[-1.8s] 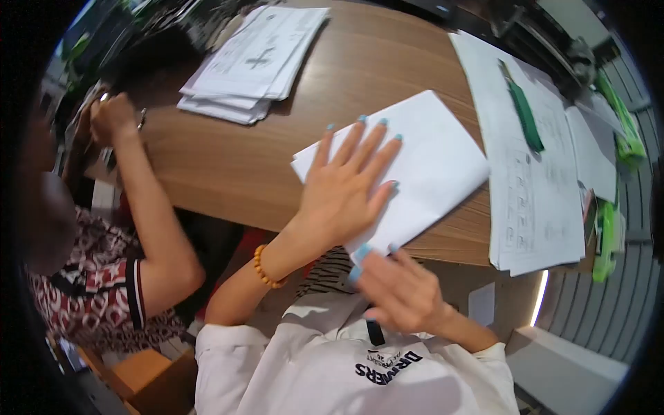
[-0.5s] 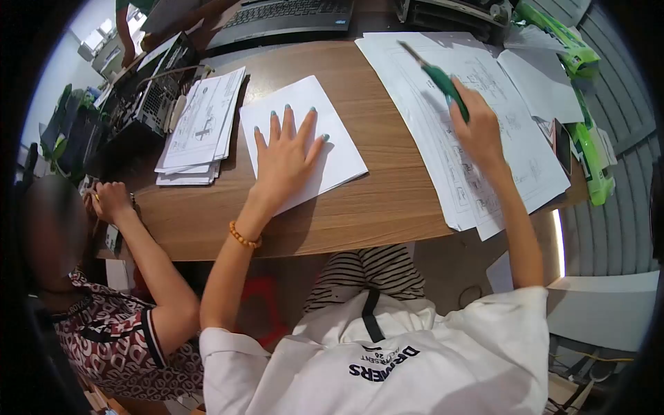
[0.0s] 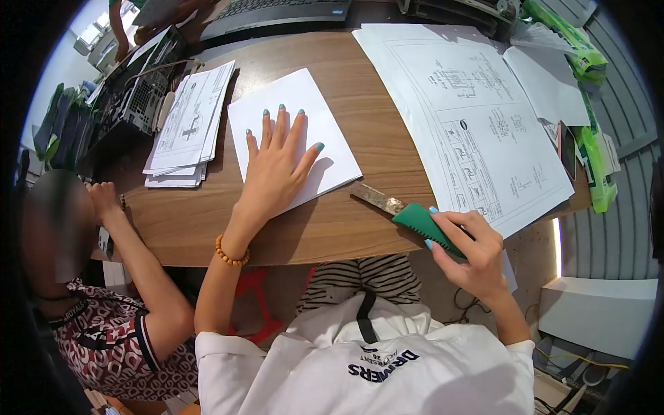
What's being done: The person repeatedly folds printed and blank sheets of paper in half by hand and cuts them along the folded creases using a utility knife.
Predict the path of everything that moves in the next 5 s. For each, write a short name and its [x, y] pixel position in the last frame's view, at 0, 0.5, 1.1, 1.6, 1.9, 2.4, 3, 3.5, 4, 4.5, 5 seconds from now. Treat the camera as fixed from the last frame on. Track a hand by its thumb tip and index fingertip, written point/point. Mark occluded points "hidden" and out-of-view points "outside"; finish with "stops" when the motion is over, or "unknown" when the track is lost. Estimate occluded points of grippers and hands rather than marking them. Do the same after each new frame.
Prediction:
green utility knife: [413, 218] [403, 207] [376, 141] [341, 61] [365, 72] [365, 72] [365, 72] [365, 72] [346, 68] [347, 79] [347, 79]
small folded white paper: [295, 137] [295, 137] [294, 137] [292, 138] [291, 139] [273, 98] [193, 119] stops
large printed paper sheet: [475, 127] [475, 127] [475, 127] [475, 127] [475, 127] [475, 127] [475, 127] [484, 129] [486, 172] [501, 160] [473, 128]
right hand: [437, 241]/[437, 214] [422, 232]/[423, 203] [394, 160]/[388, 128] [349, 71]/[350, 51] [351, 96]/[355, 76] [297, 86]/[302, 95] [252, 116]/[255, 111] [494, 256]/[497, 211] [516, 293]/[513, 286] [552, 178]/[568, 139] [493, 176]/[495, 140]

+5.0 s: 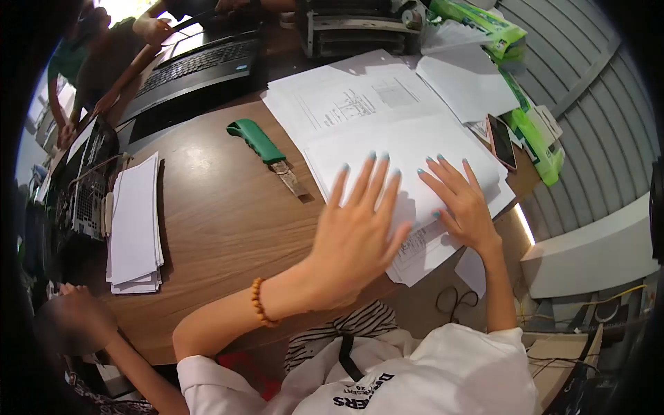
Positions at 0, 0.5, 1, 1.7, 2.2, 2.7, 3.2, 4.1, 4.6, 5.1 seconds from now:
green utility knife: [266, 151] [266, 151] [266, 151] [266, 151] [266, 151] [266, 151] [269, 135] [278, 101] [369, 256] [400, 305]
large printed paper sheet: [399, 166] [400, 159] [397, 158] [403, 155] [407, 164] [403, 175] [410, 95] [185, 242] [209, 234] [229, 246]
right hand: [429, 210]/[424, 172] [420, 206]/[412, 168] [418, 200]/[409, 167] [430, 243]/[423, 204] [448, 217]/[460, 189] [381, 317]/[377, 293] [525, 305]/[502, 276] [304, 77]/[290, 69] [398, 266]/[387, 250] [415, 323]/[408, 305]

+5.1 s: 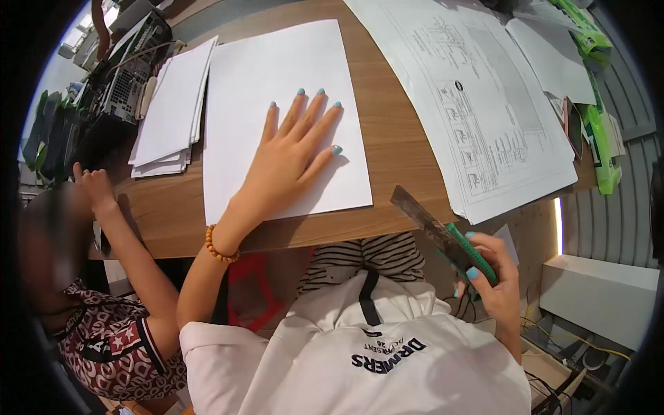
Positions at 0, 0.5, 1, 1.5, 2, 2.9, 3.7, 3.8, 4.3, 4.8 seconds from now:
green utility knife: [451, 242] [431, 260] [420, 259] [413, 248] [403, 220] [367, 26] [465, 66] stops
large printed paper sheet: [282, 122] [286, 123] [286, 123] [286, 123] [287, 122] [278, 117] [283, 145] [287, 173] [298, 184] [292, 158]
right hand: [462, 268]/[459, 244] [446, 281]/[436, 274] [432, 282]/[423, 279] [429, 274]/[419, 267] [421, 252]/[417, 225] [374, 40]/[371, 19] [372, 251]/[354, 235] [388, 272]/[371, 263] [359, 126]/[332, 111] [342, 209]/[311, 168]

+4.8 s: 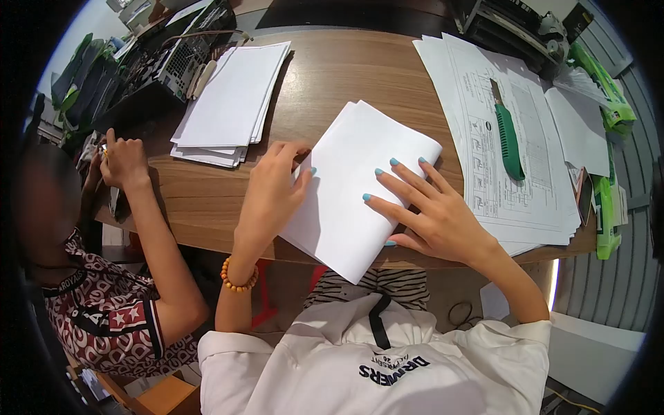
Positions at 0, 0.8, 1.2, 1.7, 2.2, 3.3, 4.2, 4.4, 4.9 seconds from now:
green utility knife: [506, 133] [506, 133] [506, 133] [506, 133] [506, 133] [458, 231] [442, 219] [440, 214] [431, 172]
large printed paper sheet: [355, 187] [353, 188] [360, 184] [357, 187] [362, 187] [348, 145] [346, 134] stops
left hand: [308, 169]/[304, 154] [311, 176]/[310, 147] [354, 204]/[367, 166] [354, 203]/[369, 166] [351, 223]/[359, 177] [374, 156]/[350, 110] [378, 166]/[353, 117] stops
right hand: [388, 241]/[372, 200] [392, 244]/[372, 205] [393, 254]/[374, 200] [357, 346]/[338, 307] [423, 190]/[421, 160] [459, 250]/[470, 225] [449, 242]/[456, 216] [448, 236]/[454, 210] [438, 189]/[440, 163]

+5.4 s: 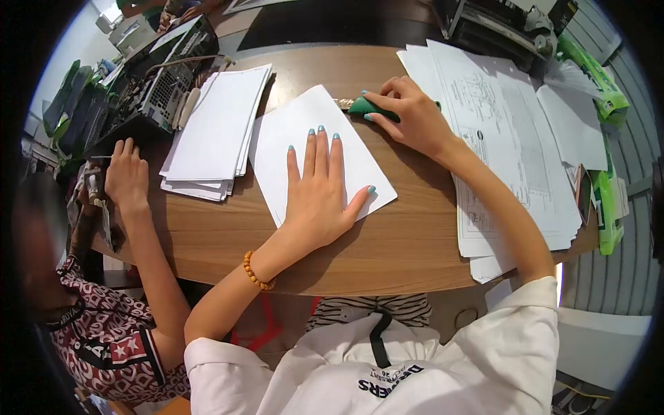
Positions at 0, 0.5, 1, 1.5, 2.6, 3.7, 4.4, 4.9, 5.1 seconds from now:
green utility knife: [371, 107] [398, 129] [376, 76] [395, 88] stops
large printed paper sheet: [320, 161] [325, 161] [325, 161] [329, 157] [212, 125] stops
large printed paper sheet: [500, 140] [500, 140] [500, 140] [500, 140] [500, 140] [521, 206] [508, 188] stops
left hand: [363, 189]/[331, 140] [370, 200]/[369, 152] [371, 202]/[372, 154] [373, 206]/[351, 137] [263, 165]/[239, 127] [503, 187]/[489, 200] [513, 238]/[518, 202] unknown
right hand: [373, 116]/[366, 97] [402, 145]/[399, 123] [377, 86]/[382, 69] [355, 126]/[363, 132] [490, 237]/[493, 162] [547, 260]/[556, 218] [521, 246]/[527, 205] [517, 244]/[524, 200] unknown

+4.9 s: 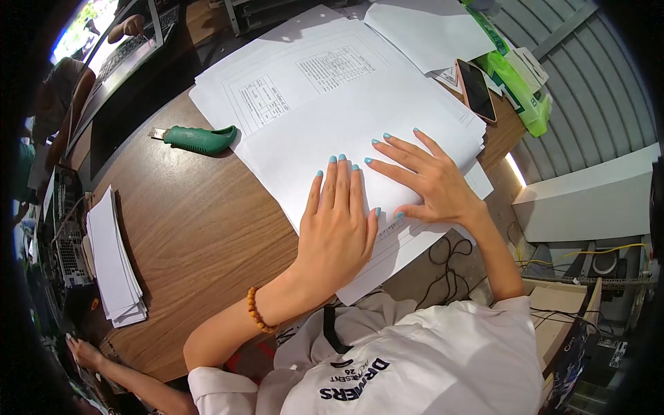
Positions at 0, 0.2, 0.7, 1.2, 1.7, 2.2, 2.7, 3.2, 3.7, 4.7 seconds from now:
green utility knife: [194, 138] [194, 138] [194, 138] [194, 138] [194, 138] [194, 138] [194, 138] [194, 138] [213, 149] [286, 189]
large printed paper sheet: [363, 145] [361, 145] [361, 146] [369, 143] [370, 151] [368, 161] [372, 164] [365, 146] [79, 332] [162, 258]

